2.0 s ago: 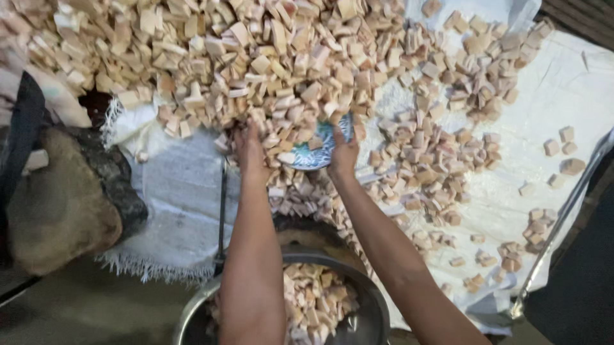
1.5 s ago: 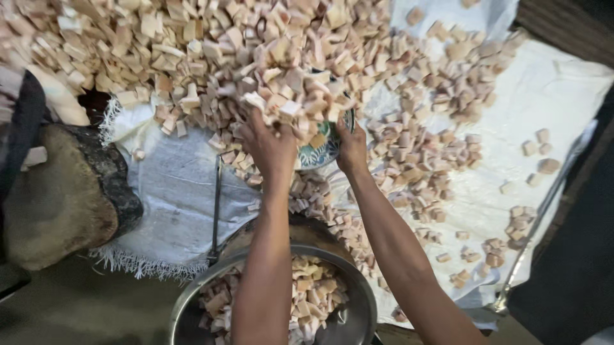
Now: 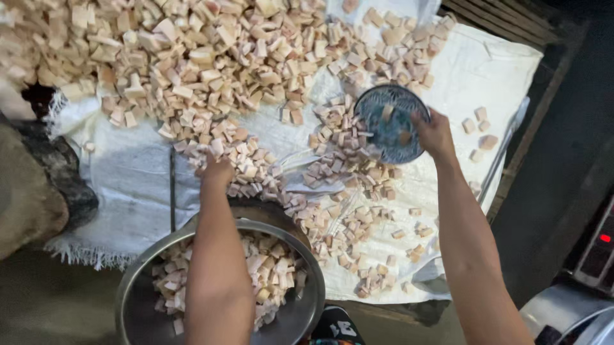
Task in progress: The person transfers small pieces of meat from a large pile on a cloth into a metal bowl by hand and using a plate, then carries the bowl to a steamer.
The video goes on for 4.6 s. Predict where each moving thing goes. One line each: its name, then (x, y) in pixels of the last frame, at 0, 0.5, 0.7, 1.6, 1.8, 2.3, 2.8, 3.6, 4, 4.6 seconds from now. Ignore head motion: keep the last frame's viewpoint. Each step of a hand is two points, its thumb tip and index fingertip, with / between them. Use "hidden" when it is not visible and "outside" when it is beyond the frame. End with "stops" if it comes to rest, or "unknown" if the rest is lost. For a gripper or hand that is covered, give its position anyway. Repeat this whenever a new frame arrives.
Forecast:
blue patterned plate: (391, 124) (293, 146) (305, 147) (264, 291) (284, 331) (342, 340) (416, 324) (332, 333) (313, 314) (329, 181)
scoop of meat cubes: (235, 158) (273, 159) (288, 156) (220, 316) hidden hidden hidden hidden hidden hidden
left hand: (227, 152)/(207, 146) (265, 133)/(245, 132) (282, 132)/(263, 127) (203, 328)/(194, 311) outside/(208, 330) outside/(272, 343) (382, 322)/(375, 304) outside outside/(85, 328) (145, 120)/(144, 111)
right hand: (411, 113)/(409, 112) (314, 141)/(314, 139) (327, 141)/(326, 137) (300, 313)/(304, 298) (313, 339)/(308, 318) outside/(374, 344) (447, 337)/(443, 328) outside/(355, 342) (344, 344)/(348, 325) (361, 191)/(361, 185)

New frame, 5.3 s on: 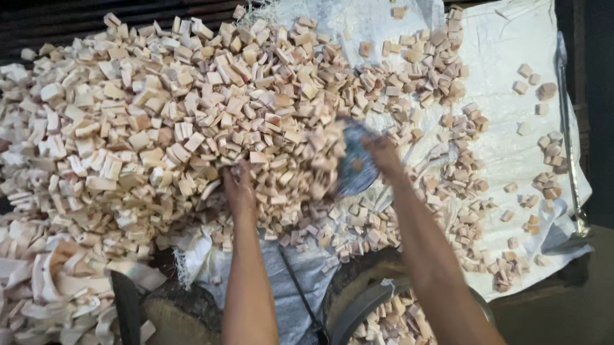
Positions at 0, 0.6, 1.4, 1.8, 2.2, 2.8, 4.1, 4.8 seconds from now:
blue patterned plate: (351, 157) (371, 213) outside (472, 232) (384, 118) hidden outside (499, 333)
scoop of meat cubes: (297, 168) (328, 211) outside hidden hidden hidden hidden hidden
scoop of meat cubes: hidden hidden hidden hidden hidden (283, 155) outside hidden
left hand: (242, 162)/(226, 166) (304, 205)/(288, 195) outside/(438, 342) (294, 279)/(290, 269) (151, 164)/(121, 154) (263, 150)/(244, 143) outside (338, 341)/(324, 317)
right hand: (364, 142)/(365, 145) (360, 189)/(370, 189) outside (518, 237)/(510, 231) (409, 104)/(406, 106) (326, 160)/(323, 162) outside (569, 344)/(553, 330)

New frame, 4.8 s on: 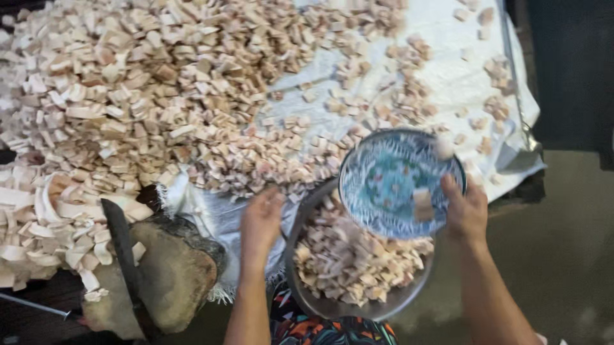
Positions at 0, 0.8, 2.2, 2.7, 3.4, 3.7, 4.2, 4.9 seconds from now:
blue patterned plate: (402, 183) (256, 148) (418, 252) (446, 240) (393, 144) (311, 38) outside (242, 111)
scoop of meat cubes: hidden (228, 145) (373, 256) (355, 231) hidden hidden hidden hidden
scoop of meat cubes: hidden hidden hidden hidden hidden hidden (174, 63) (206, 115)
left hand: (281, 195)/(275, 187) (215, 140)/(201, 149) (350, 241)/(334, 219) (382, 242)/(375, 210) (281, 169)/(279, 164) (164, 131)/(150, 129) (157, 97)/(141, 106) (190, 103)/(175, 103)
right hand: (446, 179)/(439, 174) (259, 130)/(260, 132) (440, 272)/(444, 261) (468, 259)/(475, 246) (437, 144)/(435, 138) (331, 34)/(335, 26) outside (238, 94)/(242, 102)

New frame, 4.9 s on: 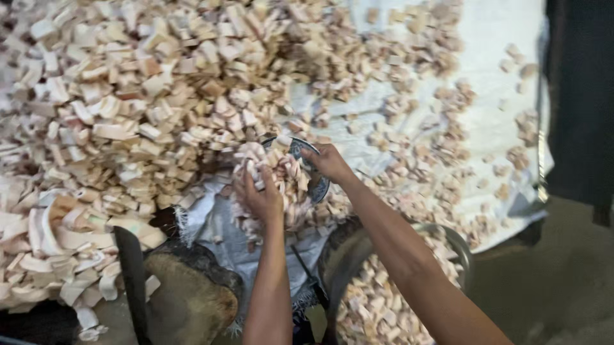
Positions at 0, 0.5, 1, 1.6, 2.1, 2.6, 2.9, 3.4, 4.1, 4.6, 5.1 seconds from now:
blue patterned plate: (305, 169) (447, 264) (504, 313) (511, 269) (257, 125) (221, 31) (252, 104) (343, 190) (488, 326) outside (555, 320)
scoop of meat cubes: (273, 174) (427, 272) (453, 314) hidden hidden hidden hidden hidden hidden hidden hidden
scoop of meat cubes: hidden hidden hidden hidden hidden (153, 112) (198, 139) (302, 211) (471, 339) (450, 309) (425, 294)
left hand: (266, 168)/(245, 162) (437, 296)/(418, 271) (436, 303)/(417, 277) (437, 310)/(420, 285) (215, 223)/(202, 219) (115, 157)/(96, 165) (178, 160)/(162, 168) (288, 225)/(270, 209) (457, 338)/(442, 311) (457, 318)/(462, 304) (459, 324)/(438, 295)
right hand: (304, 152)/(304, 158) (469, 256)/(457, 257) (514, 335)/(524, 321) (545, 279)/(542, 270) (299, 135)/(284, 115) (223, 8)/(230, 6) (247, 103)/(257, 102) (337, 189)/(336, 192) (506, 334)/(495, 322) outside (583, 339)/(588, 327)

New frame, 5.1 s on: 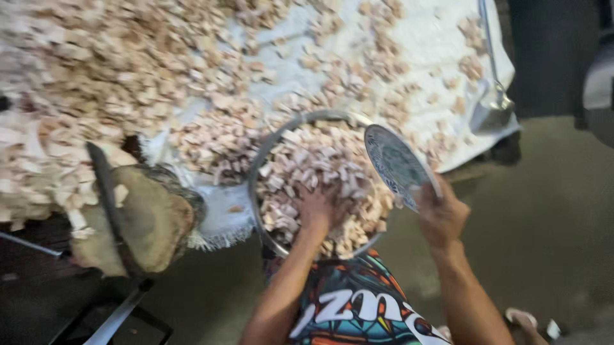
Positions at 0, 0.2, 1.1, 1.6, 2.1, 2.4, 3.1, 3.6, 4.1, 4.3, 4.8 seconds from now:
blue patterned plate: (401, 168) (373, 146) (207, 126) (187, 91) (315, 148) (350, 195) (365, 192) (399, 187) (359, 139) (270, 90) outside
scoop of meat cubes: hidden hidden (190, 139) (159, 98) (284, 148) (326, 198) (325, 192) hidden hidden hidden hidden
left hand: (349, 202)/(337, 184) (308, 187)/(306, 179) (173, 145)/(174, 157) (131, 87)/(118, 87) (258, 132)/(240, 115) (304, 180)/(291, 167) (349, 203)/(337, 176) (349, 200)/(339, 182) (272, 160)/(263, 149) (189, 137)/(177, 126) (56, 79)/(40, 74)
right hand: (424, 181)/(427, 169) (408, 150)/(406, 148) (205, 109)/(213, 114) (199, 68)/(201, 77) (342, 134)/(335, 139) (363, 196)/(358, 192) (381, 213)/(380, 196) (424, 201)/(429, 186) (395, 140)/(389, 135) (295, 87)/(295, 73) outside

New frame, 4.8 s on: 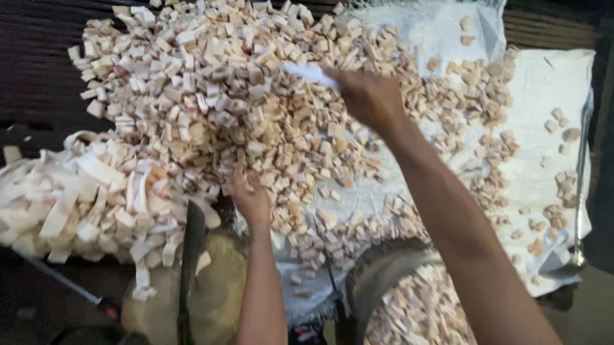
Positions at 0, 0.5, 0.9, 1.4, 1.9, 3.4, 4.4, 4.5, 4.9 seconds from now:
blue patterned plate: (312, 75) (323, 60) (328, 162) (429, 259) outside outside outside outside outside
scoop of meat cubes: hidden (269, 105) (303, 161) (417, 259) outside outside hidden hidden hidden
left hand: (252, 172)/(236, 162) (240, 133)/(231, 139) (289, 160)/(274, 152) (418, 271)/(401, 250) outside outside outside outside outside
right hand: (342, 78)/(327, 71) (325, 40)/(318, 21) (330, 149)/(331, 156) (455, 255)/(445, 252) outside outside outside outside outside

